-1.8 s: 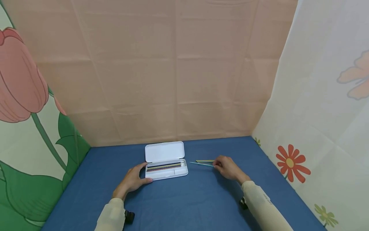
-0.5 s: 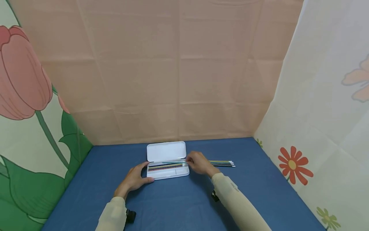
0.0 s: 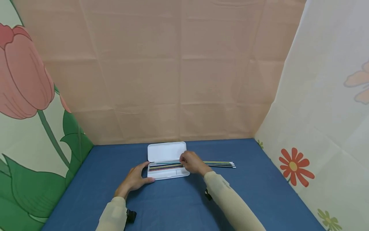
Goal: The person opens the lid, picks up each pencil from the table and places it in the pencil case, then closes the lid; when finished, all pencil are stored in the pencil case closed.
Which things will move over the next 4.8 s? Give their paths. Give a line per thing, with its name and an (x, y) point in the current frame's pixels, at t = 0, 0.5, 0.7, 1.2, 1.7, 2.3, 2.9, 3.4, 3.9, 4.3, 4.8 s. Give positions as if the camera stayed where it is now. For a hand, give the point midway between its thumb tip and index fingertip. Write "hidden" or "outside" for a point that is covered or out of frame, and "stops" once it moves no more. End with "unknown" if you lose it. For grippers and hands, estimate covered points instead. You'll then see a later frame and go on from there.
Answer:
right hand: (178, 163) (175, 163) (173, 163) (171, 162) (171, 162) (175, 162) (187, 164) (202, 165) (215, 166) (217, 167) (217, 169)

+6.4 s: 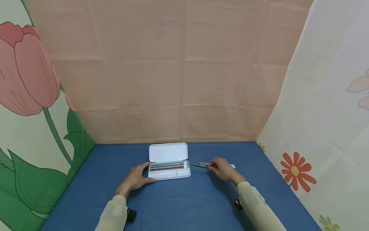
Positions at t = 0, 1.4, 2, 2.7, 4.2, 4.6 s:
dark green pencil: (208, 167) (168, 166) stops
right hand: (207, 168) (174, 166) (168, 167) (167, 168) (182, 168) (193, 168)

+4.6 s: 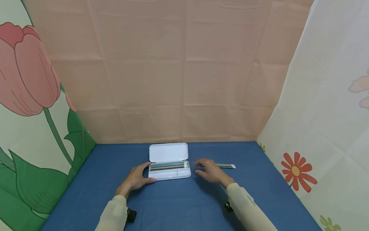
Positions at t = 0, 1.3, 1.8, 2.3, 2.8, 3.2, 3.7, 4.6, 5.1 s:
dark navy pencil: (222, 167) (222, 167) (218, 170) (218, 171) (215, 168) (206, 166) (194, 166) (168, 166) (167, 167)
right hand: (193, 168) (216, 168) (216, 172) (217, 172) (212, 169) (204, 167) (193, 167) (174, 167) (169, 167)

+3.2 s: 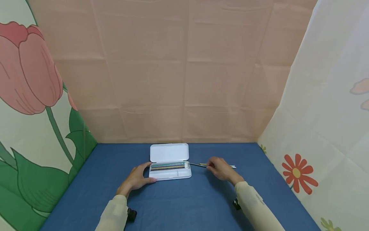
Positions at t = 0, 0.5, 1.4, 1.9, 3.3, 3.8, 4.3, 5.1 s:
dark navy pencil: (206, 167) (194, 166) (169, 167) stops
right hand: (205, 167) (194, 167) (175, 167) (169, 167) (167, 168) (168, 168) (176, 167) (199, 167)

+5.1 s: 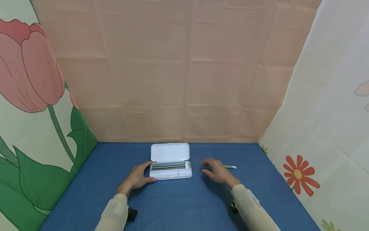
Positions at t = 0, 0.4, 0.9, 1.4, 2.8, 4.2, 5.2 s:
teal green pencil: (226, 167) (226, 167) (226, 167) (218, 168) (212, 167) (170, 166) (169, 167)
right hand: (200, 167) (211, 167) (217, 168) (217, 169) (212, 168) (177, 166) (169, 167)

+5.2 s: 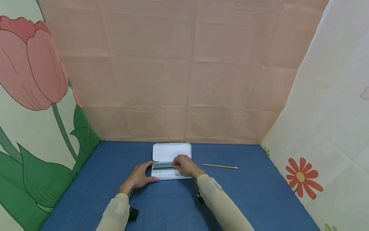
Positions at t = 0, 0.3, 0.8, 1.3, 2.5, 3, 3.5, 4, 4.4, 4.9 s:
right hand: (171, 167) (171, 167) (170, 167) (172, 167) (196, 167) (211, 167) (218, 167) (219, 170) stops

